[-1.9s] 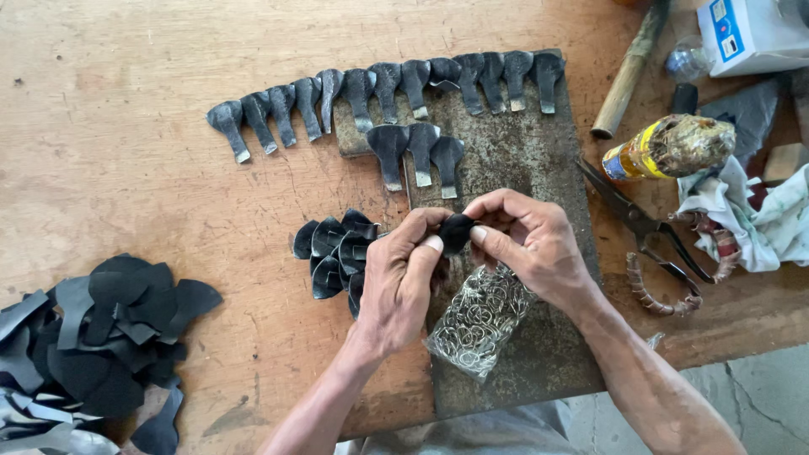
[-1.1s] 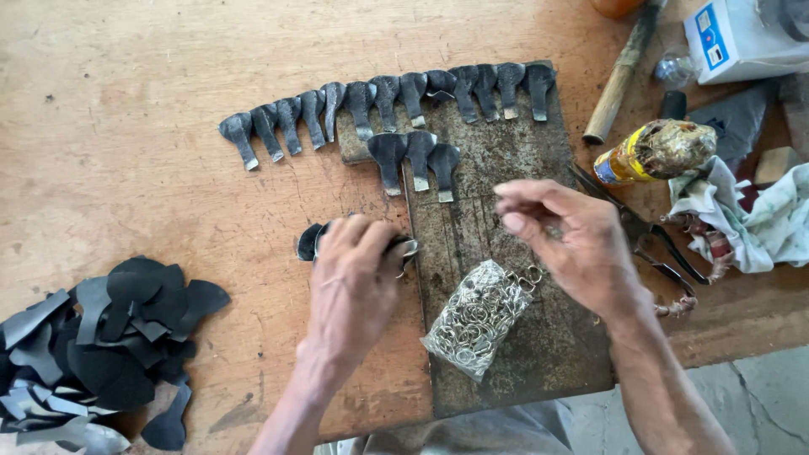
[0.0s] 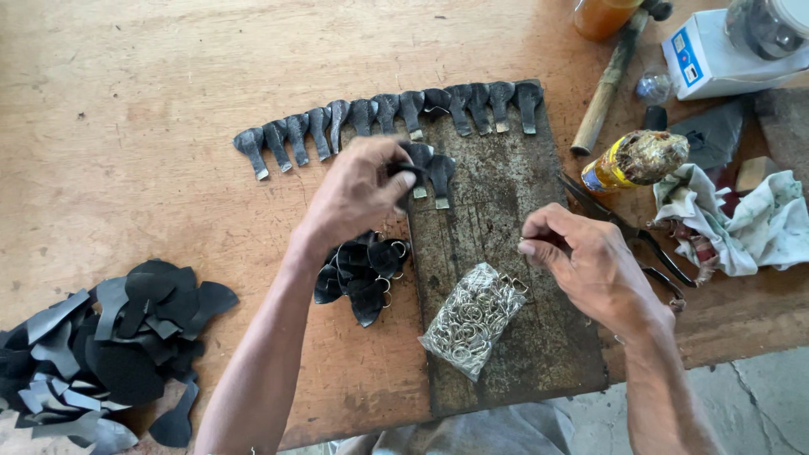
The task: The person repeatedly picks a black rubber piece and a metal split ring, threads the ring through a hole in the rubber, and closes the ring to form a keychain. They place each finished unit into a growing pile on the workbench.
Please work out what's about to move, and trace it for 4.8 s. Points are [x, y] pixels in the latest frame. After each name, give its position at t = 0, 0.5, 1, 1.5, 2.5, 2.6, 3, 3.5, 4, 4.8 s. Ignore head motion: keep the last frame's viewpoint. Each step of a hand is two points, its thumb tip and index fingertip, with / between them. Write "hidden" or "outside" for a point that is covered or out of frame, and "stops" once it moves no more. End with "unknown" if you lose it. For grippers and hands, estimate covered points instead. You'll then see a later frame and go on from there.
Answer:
black rubber piece: [402, 174] [411, 190] [417, 207] [427, 220] [432, 231] [432, 231] [433, 228] [435, 224] [445, 225] [440, 228]
metal ring: [523, 240] [481, 188] [472, 217] [468, 222] [471, 223] [471, 223] [472, 221] [465, 222] [464, 221] [471, 220]
black rubber piece: [421, 161] [436, 185] stops
black rubber piece: [440, 174] [462, 193] stops
left hand: [409, 180]/[409, 176] [412, 191]/[404, 181] [430, 219]/[423, 187] [438, 229]/[425, 204] [457, 243]/[450, 216] [455, 242]/[450, 217] [454, 238]/[452, 212] [448, 236]/[450, 214] [452, 236]/[449, 207] [451, 260]/[449, 213]
right hand: [518, 250]/[525, 235] [489, 192]/[482, 182] [483, 216]/[477, 203] [481, 221]/[471, 211] [480, 232]/[471, 209] [481, 232]/[472, 208] [482, 230]/[476, 211] [472, 233]/[471, 213] [467, 236]/[466, 208] [474, 228]/[476, 216]

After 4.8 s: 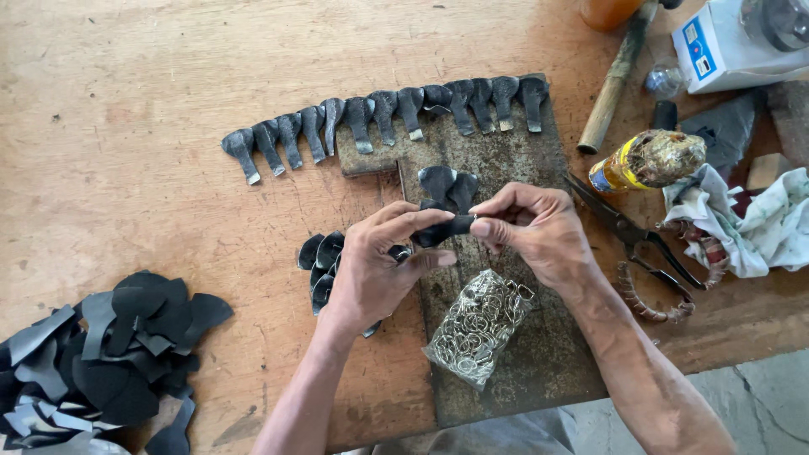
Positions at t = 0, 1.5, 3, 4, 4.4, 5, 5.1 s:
black rubber piece: [441, 230] [439, 235] [438, 252] [437, 254] [439, 235] stops
metal ring: [473, 219] [471, 223] [460, 239] [454, 242] [453, 231] [459, 231] [461, 233]
left hand: [453, 262]/[450, 214] [459, 293]/[453, 207] [452, 270]/[450, 233] [451, 262]/[445, 235] [451, 251]/[442, 213] [446, 245]/[444, 218] [447, 248]/[447, 223]
right hand: [476, 228]/[477, 215] [473, 229]/[478, 208] [469, 249]/[467, 224] [474, 242]/[473, 226] [483, 229]/[481, 220] [470, 246]/[466, 229] [468, 242]/[469, 238]

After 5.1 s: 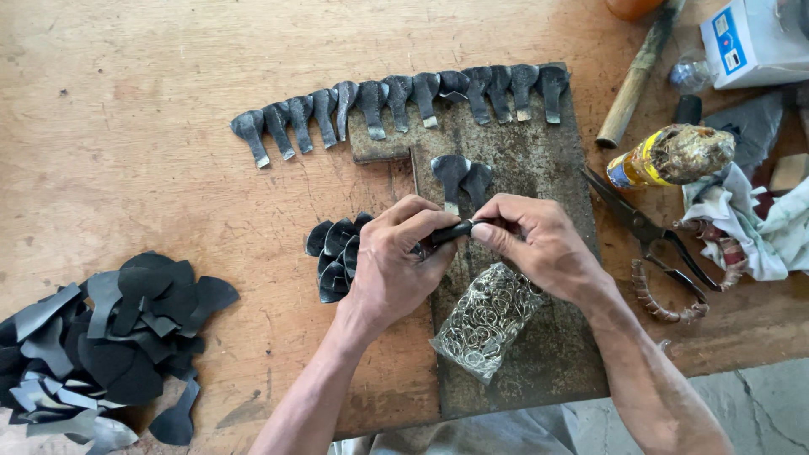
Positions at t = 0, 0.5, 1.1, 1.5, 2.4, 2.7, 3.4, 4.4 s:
black rubber piece: [450, 233] [447, 247] [450, 252] [457, 232] [444, 229] [437, 232] [439, 222] [454, 219]
metal ring: [470, 225] [470, 233] [469, 243] [477, 232] hidden hidden [455, 224] hidden
left hand: [456, 239]/[457, 214] [472, 257]/[480, 218] [469, 267]/[464, 231] [477, 258]/[454, 197] [466, 247]/[467, 213] [460, 236]/[454, 228] [454, 230]/[441, 203] [457, 235]/[443, 222]
right hand: [477, 234]/[478, 230] [471, 243]/[479, 242] [477, 246]/[480, 246] [483, 232]/[478, 230] [472, 235]/[471, 236] [465, 245]/[466, 234] [475, 237]/[459, 229] [498, 217]/[471, 210]

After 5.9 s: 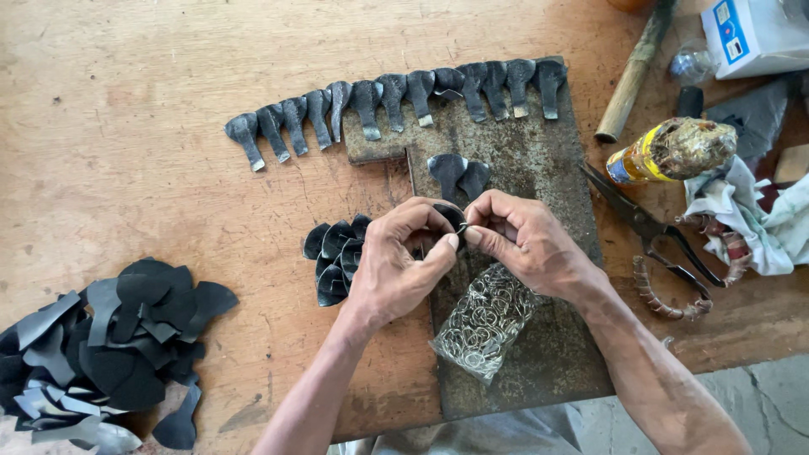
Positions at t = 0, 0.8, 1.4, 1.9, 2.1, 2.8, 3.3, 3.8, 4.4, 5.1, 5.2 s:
black rubber piece: [450, 220] [454, 223] [452, 220] [458, 222] [461, 226] [460, 230] [464, 219] [465, 215] [468, 215] [471, 210] [472, 208]
metal ring: [463, 227] [469, 221] [471, 220] [475, 225] [478, 222] [477, 223] hidden hidden hidden hidden hidden
left hand: [454, 240]/[449, 237] [457, 235]/[454, 225] [453, 232]/[453, 226] [465, 245]/[461, 230] [461, 252]/[466, 229] [447, 248]/[446, 239] [459, 243]/[435, 227] [460, 240]/[461, 192] [458, 241]/[450, 182] [442, 222]/[446, 177] [430, 211]/[438, 177]
right hand: [467, 236]/[472, 228] [478, 227]/[481, 226] [489, 207]/[472, 217] [479, 238]/[471, 216] [479, 233]/[472, 214] [479, 240]/[470, 214] [484, 225]/[477, 208] [485, 220]/[476, 204] [486, 219]/[478, 204] [489, 214]/[484, 197] [489, 213]/[484, 196]

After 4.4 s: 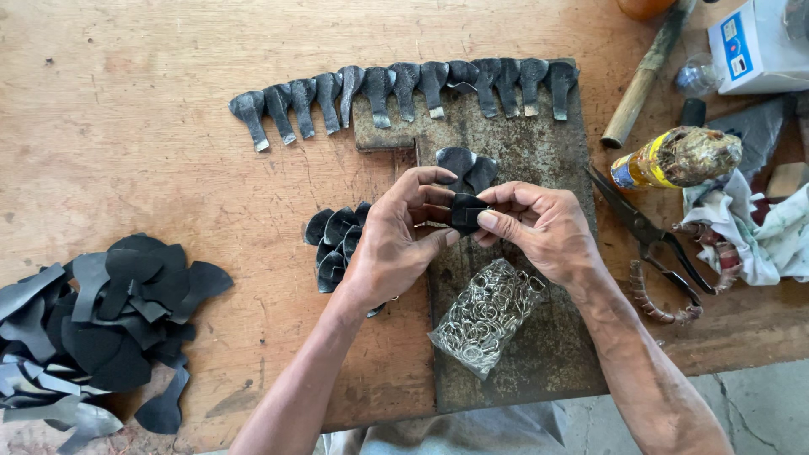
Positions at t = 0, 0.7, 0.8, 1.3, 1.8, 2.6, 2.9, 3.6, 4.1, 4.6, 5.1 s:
black rubber piece: [468, 212] [470, 207] [472, 206] [474, 205] [476, 206] [468, 209] [463, 220] [453, 224] [452, 220] [442, 227] [441, 239]
metal ring: hidden hidden hidden hidden hidden hidden hidden [471, 219] [470, 213] [462, 227] [465, 239]
left hand: [458, 237]/[454, 178] [442, 218]/[450, 172] [431, 205]/[442, 172] [422, 193]/[428, 165] [432, 191]/[444, 178] [471, 222]/[463, 211] [464, 222]/[452, 228] [455, 230]/[461, 212] [454, 231]/[459, 210] [458, 240]/[461, 218] [453, 257]/[457, 233]
right hand: [485, 218]/[478, 202] [489, 213]/[484, 196] [489, 211]/[484, 194] [492, 209]/[487, 192] [494, 205]/[487, 192] [485, 217]/[476, 202] [473, 230]/[465, 221] [469, 231]/[472, 222] [470, 221]/[483, 217] [469, 237]/[470, 224] [473, 240]/[469, 243]

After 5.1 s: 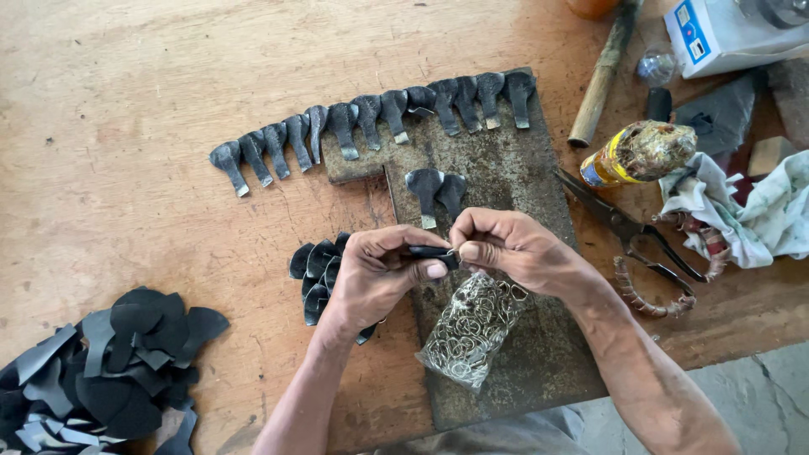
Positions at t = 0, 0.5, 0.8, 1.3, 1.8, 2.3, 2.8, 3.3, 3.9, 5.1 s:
black rubber piece: [430, 254] [428, 242] [427, 242] [424, 236] [432, 245] [432, 247] [434, 229] [456, 245] [442, 222] [454, 256]
metal ring: [454, 252] [450, 238] [448, 234] [447, 227] [453, 238] [453, 241] [453, 229] [472, 237] [464, 219] [478, 249]
left hand: [442, 271]/[443, 247] [443, 249]/[436, 243] [439, 243]/[431, 241] [436, 238]/[433, 224] [439, 249]/[444, 234] [441, 248]/[448, 233] [440, 235]/[438, 221] [445, 257]/[450, 249] [435, 225]/[439, 207] [452, 264]/[458, 253]
right hand: [460, 252]/[459, 255] [454, 254]/[461, 241] [452, 252]/[460, 240] [447, 240]/[458, 234] [463, 246]/[461, 242] [462, 243]/[458, 242] [458, 243]/[446, 217] [467, 245]/[464, 239] [488, 200]/[458, 204] [469, 258]/[465, 248]

